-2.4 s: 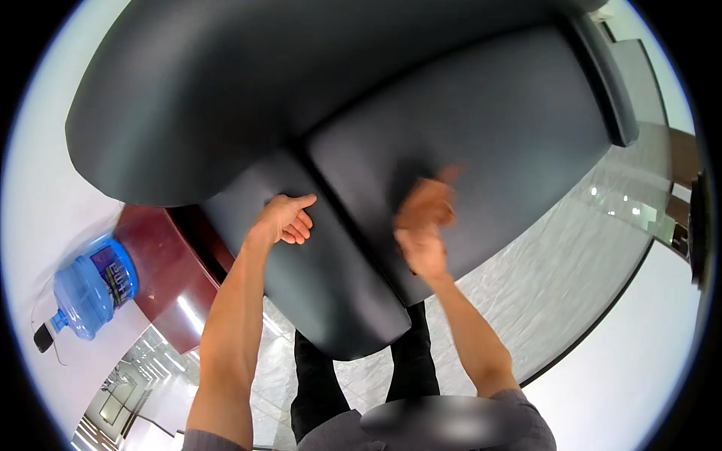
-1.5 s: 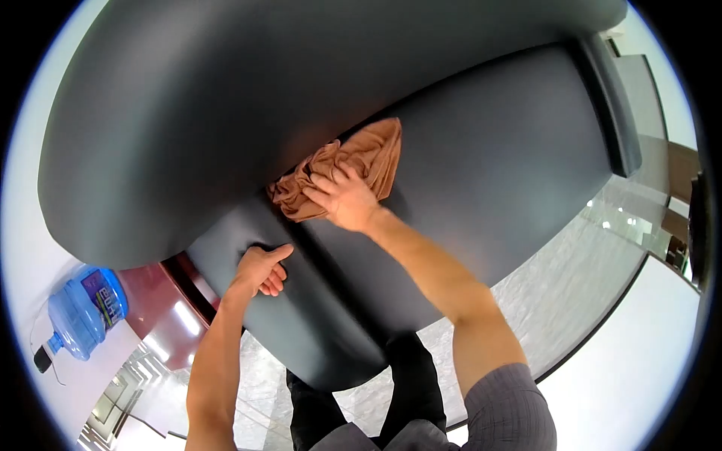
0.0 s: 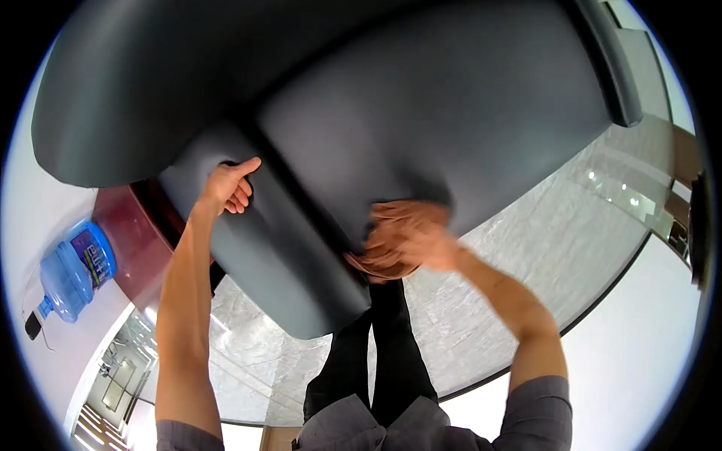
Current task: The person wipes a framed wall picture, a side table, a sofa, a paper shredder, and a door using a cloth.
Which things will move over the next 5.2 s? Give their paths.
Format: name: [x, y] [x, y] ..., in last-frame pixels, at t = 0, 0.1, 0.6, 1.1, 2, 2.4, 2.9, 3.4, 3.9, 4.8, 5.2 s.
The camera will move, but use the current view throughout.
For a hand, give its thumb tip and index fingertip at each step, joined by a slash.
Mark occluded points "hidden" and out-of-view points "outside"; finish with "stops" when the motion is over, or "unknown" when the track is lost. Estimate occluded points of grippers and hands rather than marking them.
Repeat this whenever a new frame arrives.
brown cloth: [397, 235] [462, 173] [387, 248] [535, 152] [419, 53] [571, 43] [527, 46] [467, 194] [527, 159] [489, 225] [612, 149]
left hand: [259, 158]/[245, 191] [260, 162]/[246, 193] [248, 161]/[242, 190] [406, 141]/[399, 111] [410, 107]/[382, 56] [419, 103]/[376, 55] [415, 103]/[377, 54] [410, 102]/[374, 53] [471, 91]/[441, 51] [571, 108]/[565, 78] [576, 123]/[569, 91]
right hand: [414, 255]/[401, 248] [456, 192]/[446, 175] [371, 287]/[365, 279] [511, 159]/[515, 144] [430, 71]/[423, 68] [538, 25]/[543, 21] [534, 58]/[532, 46] [477, 214]/[467, 206] [512, 179]/[512, 169] [505, 204]/[488, 199] [607, 143]/[607, 145]

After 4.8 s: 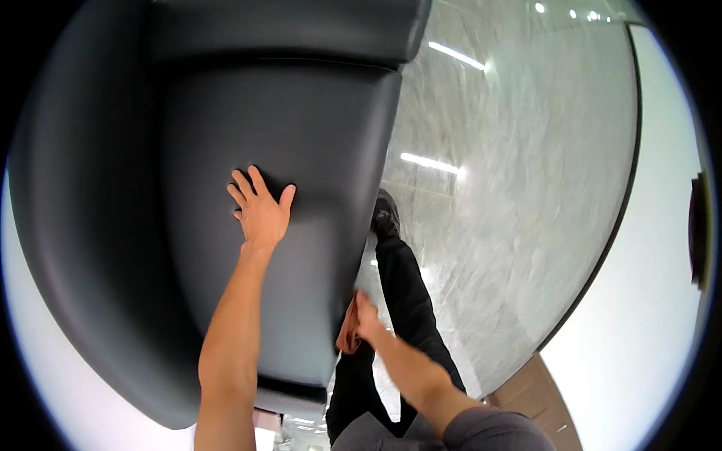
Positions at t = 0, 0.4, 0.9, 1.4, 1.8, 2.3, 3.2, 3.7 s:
brown cloth: [351, 325] [421, 107] [270, 95] [227, 92] [344, 120] [238, 146] outside [295, 51]
left hand: [290, 187]/[251, 168] [303, 207]/[263, 185] [231, 187]/[203, 184] stops
right hand: [361, 289]/[351, 289] [391, 128]/[408, 113] [247, 125]/[235, 102] [223, 118]/[207, 101] [355, 155]/[342, 129] [223, 117]/[231, 101] outside [305, 49]/[265, 58]

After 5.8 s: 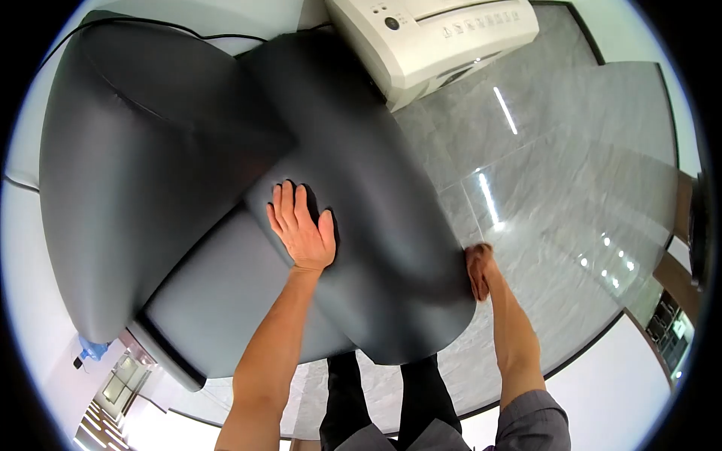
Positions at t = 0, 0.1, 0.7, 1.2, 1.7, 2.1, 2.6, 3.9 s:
brown cloth: [478, 271] [453, 217] [473, 278] [463, 296] [431, 335] [325, 104] [458, 240] [373, 345]
left hand: [325, 211]/[299, 186] [326, 210]/[299, 185] [326, 210]/[301, 186] [324, 206]/[300, 183] [324, 209]/[300, 188] [325, 214]/[300, 188] [324, 213]/[300, 188] [421, 297]/[421, 275]
right hand: [466, 241]/[462, 240] [440, 199]/[436, 201] [467, 266]/[466, 256] [466, 296]/[468, 286] [413, 341]/[425, 326] [318, 118]/[311, 95] [450, 222]/[454, 216] [392, 336]/[383, 325]

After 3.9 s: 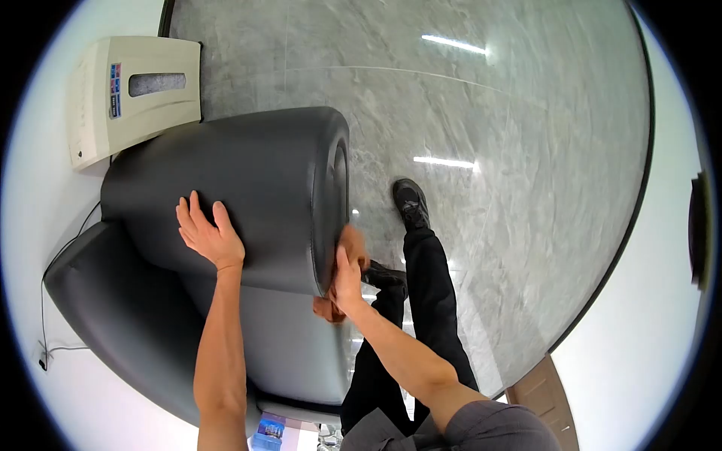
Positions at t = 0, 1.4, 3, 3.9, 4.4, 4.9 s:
brown cloth: [344, 271] [313, 392] [344, 319] [349, 354] [338, 421] [341, 389]
left hand: [216, 204]/[192, 194] [306, 390]/[305, 373] [338, 322]/[340, 316] [354, 354]/[347, 356] [338, 424]/[342, 420] [339, 390]/[341, 387]
right hand: [344, 246]/[345, 241] [330, 413]/[320, 400] [332, 396]/[325, 401] [332, 395]/[323, 399] [331, 390]/[323, 393] [327, 398]/[321, 402]

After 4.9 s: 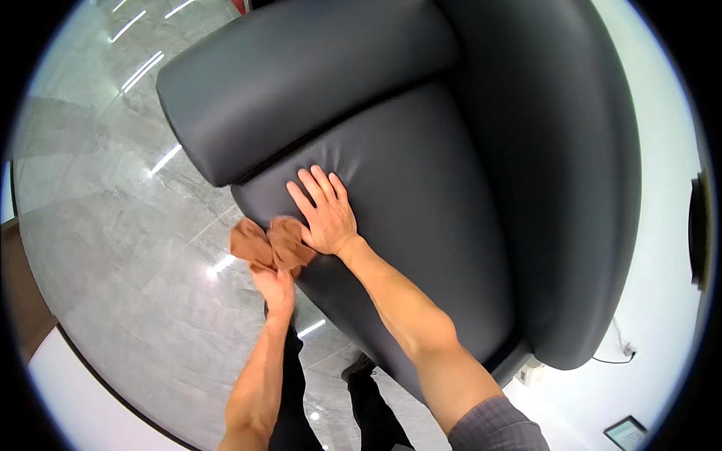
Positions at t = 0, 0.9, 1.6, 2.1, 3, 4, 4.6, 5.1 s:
brown cloth: [271, 245] [472, 396] [621, 304] [637, 239] outside [610, 29] [641, 207] [597, 334]
left hand: [283, 255]/[274, 246] [489, 398]/[480, 380] [563, 329]/[553, 310] [531, 276]/[515, 264] [368, 16]/[366, 30] [366, 7]/[362, 26] [642, 161]/[646, 157] [610, 305]/[624, 297]
right hand: [291, 224]/[290, 183] [501, 378]/[485, 364] [627, 315]/[626, 315] [636, 219]/[644, 224] [528, 9]/outside [605, 33]/[611, 21] [638, 210]/[650, 200] [596, 340]/[603, 340]

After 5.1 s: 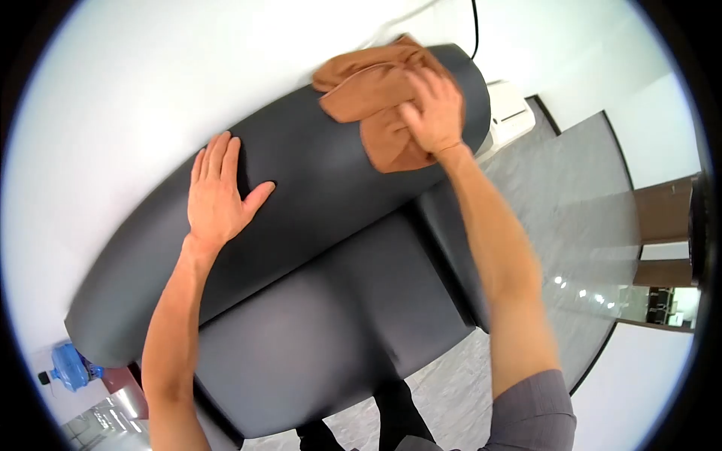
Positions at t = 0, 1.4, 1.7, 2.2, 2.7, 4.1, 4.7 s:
brown cloth: [386, 104] [368, 211] [397, 219] [259, 297] [364, 237] [205, 279] [158, 368]
left hand: [260, 184]/[234, 142] [270, 173]/[250, 132] [273, 167]/[254, 128] [276, 168]/[252, 128] [272, 174]/[243, 137] [189, 398]/[172, 399] [191, 398]/[172, 398]
right hand: [403, 102]/[409, 73] [355, 212]/[368, 198] [389, 222]/[388, 214] [291, 270]/[272, 262] [359, 236]/[363, 229] [193, 279]/[202, 265] [167, 364]/[162, 364]

